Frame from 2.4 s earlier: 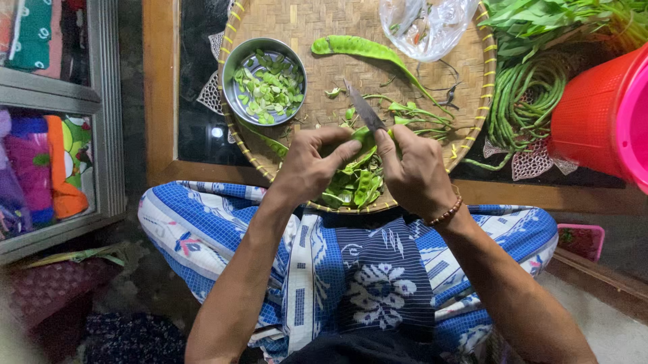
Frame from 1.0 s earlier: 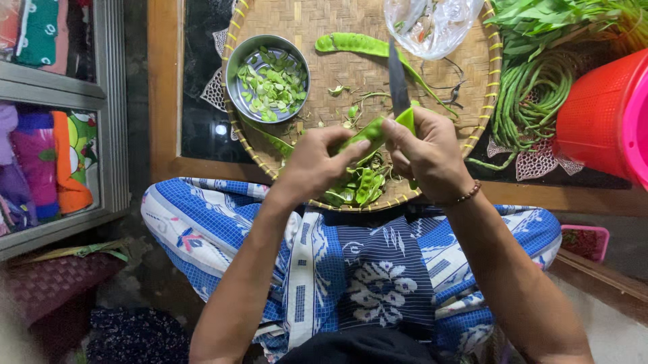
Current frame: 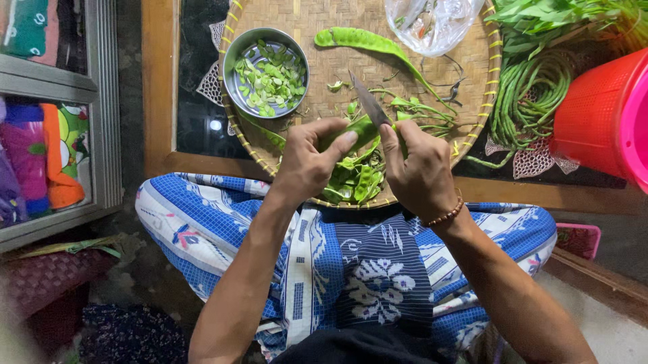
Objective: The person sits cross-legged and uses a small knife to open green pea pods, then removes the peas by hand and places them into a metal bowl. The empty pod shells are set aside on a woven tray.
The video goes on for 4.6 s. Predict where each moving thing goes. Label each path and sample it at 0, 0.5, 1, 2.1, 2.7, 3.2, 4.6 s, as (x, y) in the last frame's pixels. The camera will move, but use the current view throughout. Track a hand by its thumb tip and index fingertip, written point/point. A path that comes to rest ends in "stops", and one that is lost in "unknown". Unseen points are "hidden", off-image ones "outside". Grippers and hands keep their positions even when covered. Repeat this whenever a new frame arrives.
small knife with green handle: (381, 119) (380, 122) (372, 118) (373, 128) (376, 124) (371, 118) (392, 111)
long flat green pea pod: (354, 133) (355, 127) (357, 127) (351, 133) (352, 125) (359, 121) (354, 131)
left hand: (351, 137)/(355, 129) (351, 131)/(356, 126) (352, 135)/(356, 130) (345, 140)/(342, 137) (342, 130)/(344, 125) (343, 128)/(348, 123) (348, 143)/(349, 141)
right hand: (383, 129)/(391, 139) (384, 135)/(387, 139) (379, 131)/(385, 141) (378, 139)/(386, 142) (380, 134)/(384, 142) (377, 130)/(386, 142) (400, 119)/(403, 138)

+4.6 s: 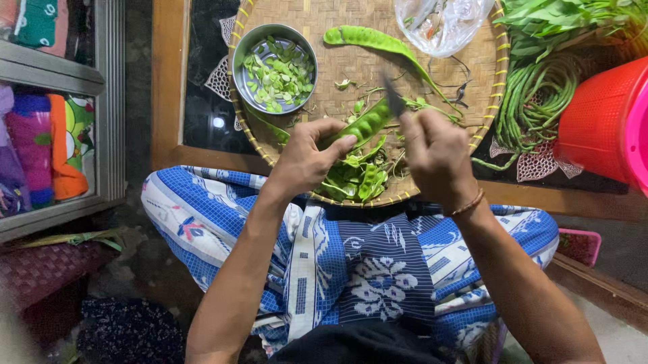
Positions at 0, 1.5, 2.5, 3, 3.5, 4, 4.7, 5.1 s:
small knife with green handle: (399, 109) (380, 118) (371, 125) (376, 133) (386, 136) (382, 132) (387, 123) (422, 101)
long flat green pea pod: (360, 128) (372, 119) (366, 126) (371, 135) (376, 131) (376, 136) (375, 129) (376, 135)
left hand: (354, 140)/(355, 139) (359, 135)/(364, 128) (352, 150)/(360, 140) (357, 157)/(371, 142) (360, 152)/(368, 142) (366, 156)/(375, 152) (366, 146)/(376, 141) (359, 159)/(362, 157)
right hand: (406, 118)/(409, 137) (385, 131)/(391, 144) (378, 136)/(386, 143) (382, 141)/(392, 154) (392, 144)/(399, 154) (390, 142)/(398, 160) (391, 130)/(393, 151) (399, 115)/(401, 118)

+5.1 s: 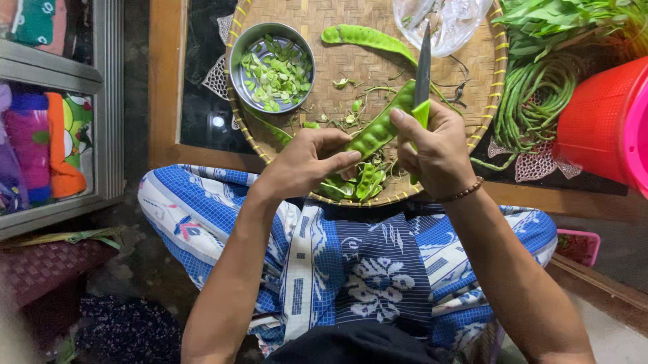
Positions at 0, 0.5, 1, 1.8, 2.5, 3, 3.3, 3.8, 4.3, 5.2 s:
small knife with green handle: (421, 99) (377, 125) (377, 125) (384, 133) (383, 127) (400, 112) (394, 116) (417, 86) (376, 127) (382, 122)
long flat green pea pod: (375, 133) (364, 122) (372, 125) (373, 125) (376, 123) (360, 138) (366, 135) (373, 121) (374, 116) (388, 111)
left hand: (357, 158)/(361, 155) (350, 147)/(352, 148) (354, 150)/(362, 142) (356, 149)/(364, 139) (358, 145)/(365, 144) (353, 139)/(362, 156) (359, 149)/(358, 166) (352, 143)/(359, 148) (352, 139)/(362, 140) (357, 136)/(367, 136)
right hand: (398, 113)/(401, 117) (381, 139)/(389, 142) (382, 136)/(389, 145) (388, 142)/(395, 153) (389, 142)/(393, 149) (379, 147)/(394, 107) (383, 126)/(391, 122) (415, 97)/(424, 97) (381, 139)/(384, 138) (385, 133)/(392, 142)

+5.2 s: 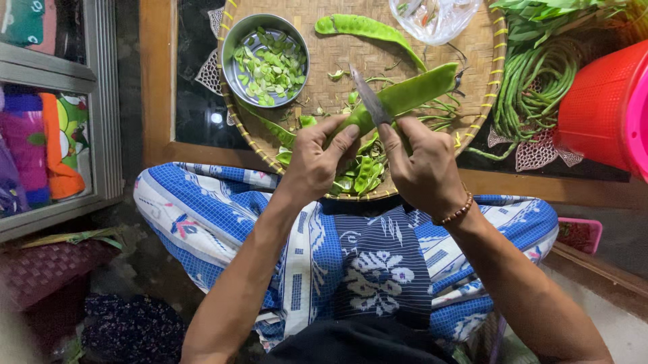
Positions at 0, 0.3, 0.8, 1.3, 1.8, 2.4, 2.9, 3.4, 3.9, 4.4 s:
small knife with green handle: (381, 116) (378, 124) (377, 118) (413, 98) (383, 113) (372, 121) (381, 111) (379, 115) (376, 113) (408, 101)
long flat green pea pod: (387, 104) (376, 104) (379, 113) (376, 106) (370, 107) (364, 84) (381, 100) (391, 96) (385, 102) (378, 109)
left hand: (355, 131)/(366, 130) (354, 127)/(365, 122) (360, 133)/(371, 139) (354, 134)/(366, 138) (346, 129)/(355, 121) (339, 117)/(349, 119) (352, 125)/(362, 122) (351, 129)/(362, 124) (352, 128)/(362, 127) (357, 133)/(370, 130)
right hand: (384, 127)/(391, 137) (382, 132)/(388, 142) (381, 130)/(382, 135) (388, 111)/(389, 122) (390, 119)/(391, 139) (378, 129)/(385, 139) (383, 121)/(389, 133) (383, 124)/(390, 138) (378, 127)/(385, 140) (389, 112)/(394, 131)

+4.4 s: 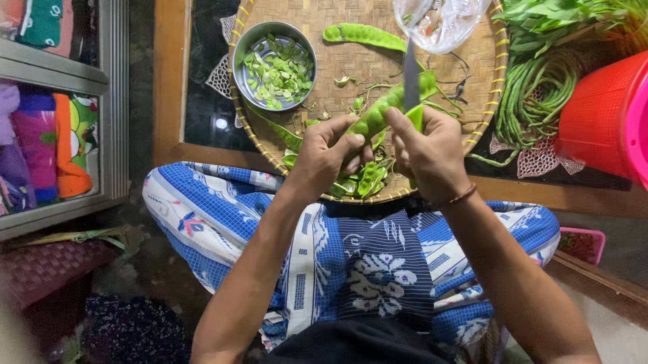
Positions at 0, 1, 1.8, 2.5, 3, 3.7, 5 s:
small knife with green handle: (412, 103) (378, 115) (375, 119) (386, 110) (378, 122) (377, 122) (424, 95)
left hand: (362, 134)/(375, 131) (349, 130)/(357, 127) (349, 126)/(360, 119) (357, 130)/(366, 129) (352, 130)/(360, 135) (357, 128)/(365, 132) (359, 133)/(367, 135)
right hand: (393, 114)/(398, 133) (383, 126)/(387, 134) (379, 128)/(384, 141) (390, 122)/(394, 133) (381, 133)/(388, 142) (381, 131)/(388, 143) (395, 108)/(404, 96)

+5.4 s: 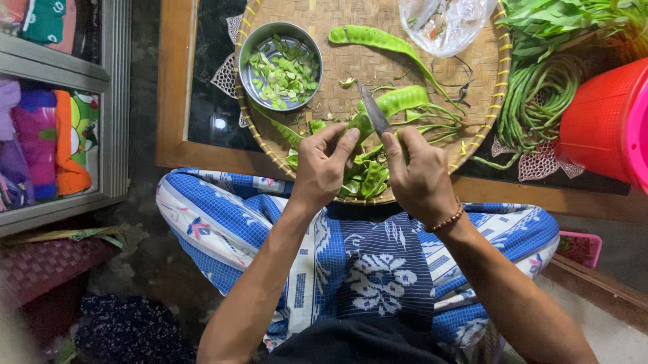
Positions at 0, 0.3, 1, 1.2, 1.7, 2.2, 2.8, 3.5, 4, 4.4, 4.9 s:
small knife with green handle: (382, 125) (384, 126) (390, 118) (388, 124) (388, 124) (400, 115) (404, 109) (388, 123) (385, 126) stops
long flat green pea pod: (379, 109) (375, 117) (388, 115) (384, 119) (383, 119) (370, 127) (377, 130) (359, 122) (364, 125) stops
left hand: (356, 132)/(363, 135) (360, 135)/(367, 135) (364, 136)/(373, 134) (365, 135)/(374, 134) (366, 131)/(373, 135) (369, 135)/(366, 139) (366, 140)/(369, 138) (359, 130)/(353, 122) (363, 136)/(357, 124) (363, 139)/(363, 133) (365, 140)/(368, 135)
right hand: (388, 137)/(393, 148) (388, 134)/(393, 143) (390, 130)/(399, 144) (391, 134)/(396, 144) (391, 136)/(398, 146) (384, 139)/(390, 129) (386, 124)/(391, 137) (391, 133)/(395, 152) stops

